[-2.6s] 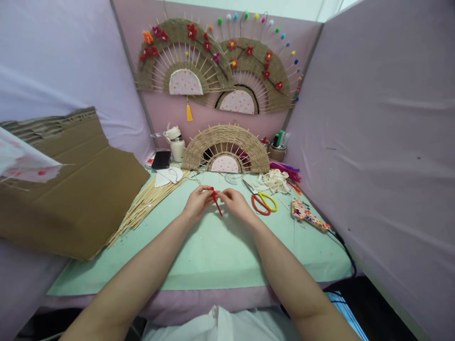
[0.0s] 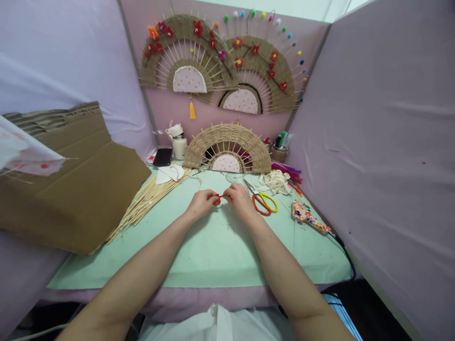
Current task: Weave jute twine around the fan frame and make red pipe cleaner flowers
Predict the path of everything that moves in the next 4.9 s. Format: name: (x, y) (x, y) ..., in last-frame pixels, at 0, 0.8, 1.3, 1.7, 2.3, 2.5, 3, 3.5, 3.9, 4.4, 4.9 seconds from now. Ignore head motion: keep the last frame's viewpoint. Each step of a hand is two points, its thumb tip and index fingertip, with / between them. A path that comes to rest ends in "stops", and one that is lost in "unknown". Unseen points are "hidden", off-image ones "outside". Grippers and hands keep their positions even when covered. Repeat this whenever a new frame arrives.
right hand: (225, 195)/(224, 197) (225, 189)/(222, 189) (224, 191)/(222, 192) (224, 192)/(221, 192) (223, 192)/(221, 196) (223, 194)/(222, 198) (228, 189)/(225, 188) (223, 194)/(221, 195) (226, 193)/(224, 197) (229, 191)/(227, 195) (223, 196)/(222, 198)

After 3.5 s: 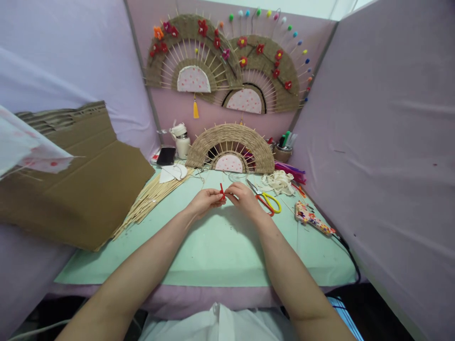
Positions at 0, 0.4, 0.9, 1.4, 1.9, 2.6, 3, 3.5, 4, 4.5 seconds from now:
red pipe cleaner flower: (223, 195) (225, 195) (225, 195) (223, 197) (224, 196) (227, 197) (230, 198) (232, 200) (224, 191) (221, 192)
left hand: (226, 195)/(224, 197) (227, 195)/(226, 195) (228, 195)/(227, 196) (226, 194)/(224, 196) (226, 193)/(225, 195) (229, 194)/(227, 196) (234, 202)/(231, 201) (235, 203)/(234, 197) (227, 193)/(225, 191) (226, 191)/(223, 192)
right hand: (226, 194)/(224, 195) (228, 193)/(227, 197) (232, 190)/(230, 195) (226, 196)/(225, 197) (227, 191)/(226, 195) (229, 192)/(229, 195) (230, 191)/(230, 193) (231, 195)/(234, 196) (227, 190)/(226, 193) (225, 190)/(223, 190)

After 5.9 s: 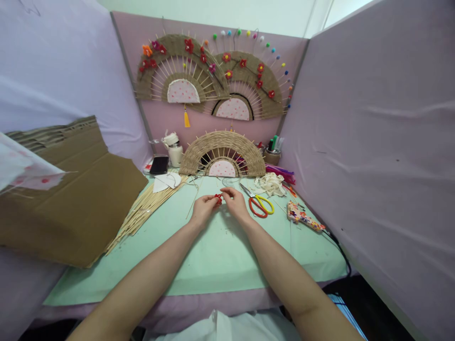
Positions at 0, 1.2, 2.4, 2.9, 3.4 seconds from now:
undecorated woven jute fan: (223, 153) (223, 153) (222, 153) (232, 130) (234, 129)
left hand: (221, 197)/(219, 198) (215, 194)/(216, 197) (213, 201)/(212, 191) unknown
right hand: (223, 193)/(220, 191) (226, 190)/(223, 190) (223, 161)/(224, 160) (233, 140)/(235, 139) (235, 141)/(238, 139)

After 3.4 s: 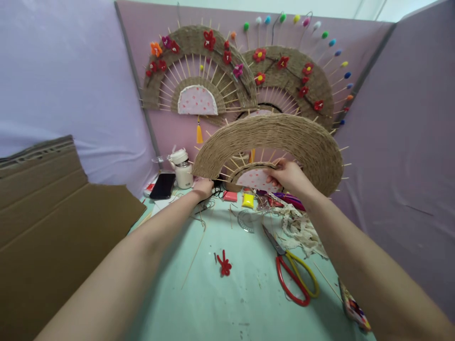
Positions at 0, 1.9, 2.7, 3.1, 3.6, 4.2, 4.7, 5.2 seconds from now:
undecorated woven jute fan: (263, 154) (260, 159) (255, 169) (244, 178) (243, 184) (243, 189) stops
bundle of white flower stamens: hidden hidden (169, 174) (158, 164) (189, 183) (222, 268) (221, 274) (224, 271)
left hand: (216, 190)/(215, 190) (187, 183)/(192, 182) (174, 173)/(175, 172) (162, 161)/(163, 158) (187, 173)/(193, 175) (231, 267)/(234, 258) (232, 272)/(230, 268) (233, 272)/(229, 271)
right hand: (264, 171)/(269, 169) (263, 172)/(265, 172) (250, 179)/(251, 178) (240, 189)/(245, 190) (242, 195)/(247, 199) (244, 245)/(236, 241) (239, 250)/(232, 245) (237, 253)/(235, 250)

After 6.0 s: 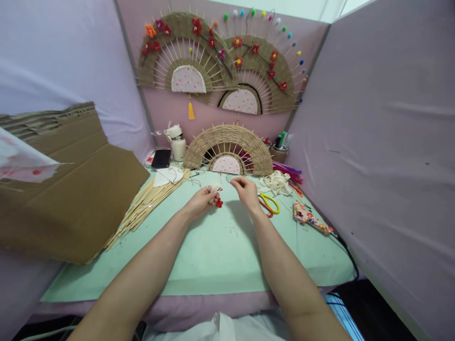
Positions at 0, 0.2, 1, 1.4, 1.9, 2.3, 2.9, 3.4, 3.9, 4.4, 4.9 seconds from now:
bundle of white flower stamens: (215, 189) (215, 188) (215, 188) (219, 178) (211, 184) stops
small sprig of white flower stamens: (230, 182) (224, 186) (233, 179) (236, 177) (224, 187) (225, 191) (224, 203) (220, 190) (219, 192) (222, 190) (223, 194)
left hand: (221, 191)/(220, 191) (222, 191)/(221, 192) (220, 190)/(220, 190) (216, 184)/(216, 182) (222, 190)/(224, 190) (226, 195)/(226, 198) (212, 184)/(212, 186) (220, 189)/(220, 190) (222, 190)/(221, 190) (222, 190)/(222, 192) (226, 196)/(226, 202)
right hand: (233, 180)/(231, 182) (227, 184)/(225, 186) (235, 177)/(233, 180) (239, 176)/(237, 179) (226, 185)/(226, 189) (224, 188)/(224, 190) (226, 203)/(226, 203) (223, 192)/(223, 193) (221, 198)/(221, 200) (225, 190)/(222, 190) (224, 192)/(224, 194)

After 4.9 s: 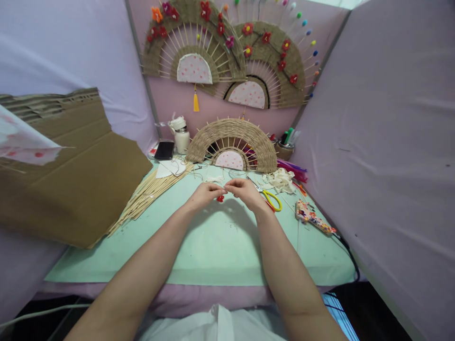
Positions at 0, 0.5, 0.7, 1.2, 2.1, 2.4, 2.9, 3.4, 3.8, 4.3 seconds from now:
left hand: (227, 191)/(227, 196) (227, 193)/(227, 196) (228, 189)/(230, 189) (223, 183)/(221, 185) (225, 187)/(224, 191) (224, 190)/(224, 193) (223, 183)/(222, 184) (219, 179)/(219, 179) stops
right hand: (226, 187)/(225, 189) (225, 187)/(224, 189) (225, 185)/(226, 187) (225, 181)/(222, 174) (225, 183)/(222, 185) (225, 183)/(223, 186) (226, 180)/(225, 183) (224, 180)/(221, 182) (223, 179)/(221, 175) (226, 179)/(224, 184)

